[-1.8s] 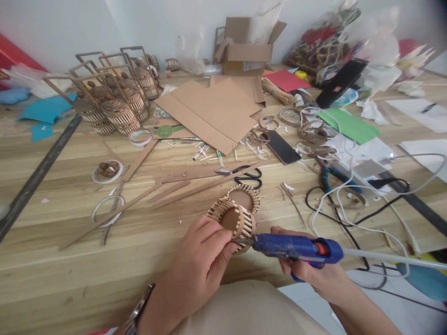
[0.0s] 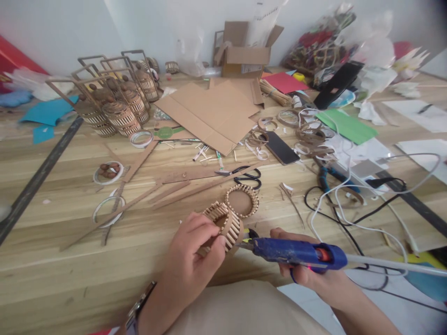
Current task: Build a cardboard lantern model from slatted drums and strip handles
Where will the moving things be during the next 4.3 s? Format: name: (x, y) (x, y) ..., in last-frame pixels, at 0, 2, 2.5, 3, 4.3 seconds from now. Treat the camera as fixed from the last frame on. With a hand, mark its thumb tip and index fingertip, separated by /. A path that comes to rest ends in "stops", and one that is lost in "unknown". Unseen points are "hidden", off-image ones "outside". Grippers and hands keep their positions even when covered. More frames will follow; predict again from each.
blue hot glue gun: (299, 253) (279, 239) (280, 239) (282, 236) (250, 183)
slatted cardboard drum: (222, 228) (191, 203) (187, 208) (187, 208) (190, 189)
left hand: (220, 233)/(223, 249) (189, 226)/(202, 212) (168, 223)/(175, 227) (155, 222)/(157, 245) (193, 204)/(199, 202)
right hand: (296, 275)/(287, 277) (274, 253)/(268, 260) (274, 252)/(268, 261) (276, 247)/(266, 255) (241, 182)/(238, 185)

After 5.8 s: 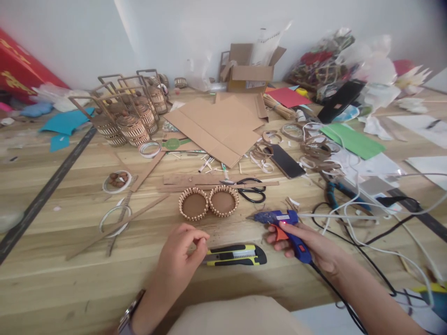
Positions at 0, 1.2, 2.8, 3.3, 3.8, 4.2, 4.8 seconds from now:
blue hot glue gun: (283, 223) (265, 224) (281, 217) (303, 225) (304, 226) (305, 226) (295, 228)
slatted cardboard drum: (223, 201) (223, 201) (223, 201) (223, 201) (227, 199) (234, 217) (214, 205)
left hand: (199, 238)/(208, 241) (221, 247)/(215, 255) (205, 219)/(208, 233) (207, 229)/(201, 238) (225, 212)/(223, 214) (219, 227)/(218, 225) (211, 223)/(220, 212)
right hand: (273, 222)/(270, 230) (234, 246)/(233, 260) (284, 234)/(283, 223) (288, 232)/(291, 235) unknown

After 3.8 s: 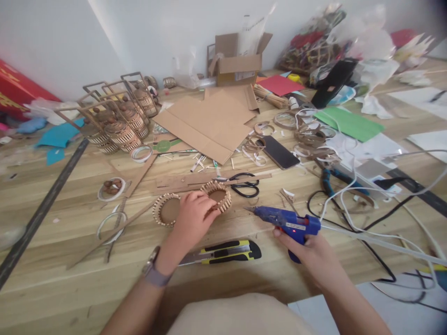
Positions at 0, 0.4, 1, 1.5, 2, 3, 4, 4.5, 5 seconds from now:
blue hot glue gun: (294, 218) (292, 218) (282, 221) (272, 229) (265, 239) (260, 245) stops
slatted cardboard drum: (216, 197) (218, 216) (205, 204) (206, 204) (202, 216) (201, 220) stops
left hand: (218, 210)/(216, 211) (207, 226)/(208, 224) (205, 222)/(213, 210) (210, 221)/(204, 222) (205, 230)/(198, 235) (202, 223)/(197, 234) (202, 224)/(195, 235) stops

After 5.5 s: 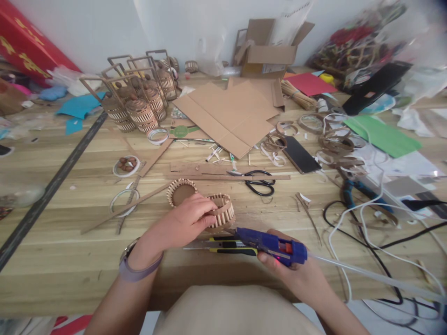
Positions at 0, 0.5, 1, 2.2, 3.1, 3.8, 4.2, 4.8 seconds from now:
right hand: (256, 248)/(269, 257) (257, 248)/(270, 256) (257, 250)/(266, 256) (254, 240)/(263, 249) (253, 240)/(265, 249) stops

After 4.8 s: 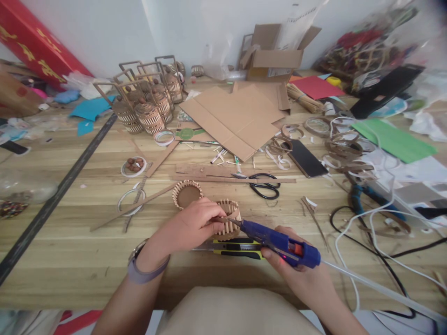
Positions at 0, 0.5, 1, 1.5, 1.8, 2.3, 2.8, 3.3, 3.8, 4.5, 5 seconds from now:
blue hot glue gun: (283, 244) (285, 244) (287, 251) (284, 250) (281, 251) (279, 251) (277, 252) (282, 209) (269, 204) stops
slatted cardboard drum: (188, 195) (188, 195) (188, 195) (188, 195) (188, 195) (188, 195) (188, 195) (188, 195) (183, 194) (178, 192) (178, 192)
slatted cardboard drum: (226, 220) (226, 220) (225, 219) (225, 217) (225, 217) (225, 216) (224, 215) (224, 202) stops
long cardboard strip: (235, 178) (235, 178) (235, 178) (235, 178) (235, 178) (235, 178) (235, 178) (235, 178) (235, 178) (230, 178) (352, 108)
left hand: (224, 222)/(222, 229) (223, 222)/(221, 230) (222, 222)/(221, 228) (220, 220)/(220, 225) (221, 219)/(221, 226) (221, 218)/(222, 226) (219, 217)/(221, 223) (224, 220)/(227, 218) (180, 207)/(184, 208) (217, 220)/(224, 213) (221, 219)/(226, 217)
right hand: (261, 243)/(272, 254) (264, 243)/(275, 254) (263, 247)/(279, 261) (263, 248)/(279, 260) (261, 247)/(276, 260) (259, 246)/(276, 260) (260, 248)/(277, 262) (275, 235)/(268, 217) (272, 219)/(270, 210) (281, 178)/(280, 179) (281, 201)/(284, 201)

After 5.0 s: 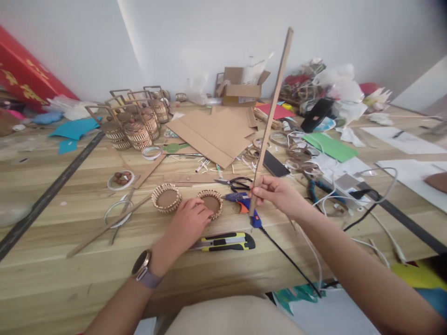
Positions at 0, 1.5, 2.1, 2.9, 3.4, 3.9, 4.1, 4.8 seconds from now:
long cardboard strip: (270, 121) (278, 162) (270, 137) (262, 121) (273, 131) (198, 120) (129, 144) (124, 213)
left hand: (207, 218)/(212, 217) (209, 213)/(208, 213) (217, 216)/(211, 215) (216, 214)/(212, 214) (213, 216)/(212, 213) (209, 217)/(210, 216) (205, 219)/(206, 217) (212, 217)/(210, 217)
right hand: (250, 189)/(254, 192) (217, 209)/(213, 211) (217, 208)/(215, 211) (216, 207)/(218, 212) (216, 209)/(215, 211) (213, 210)/(209, 210) (228, 205)/(222, 199) (234, 232)/(231, 231)

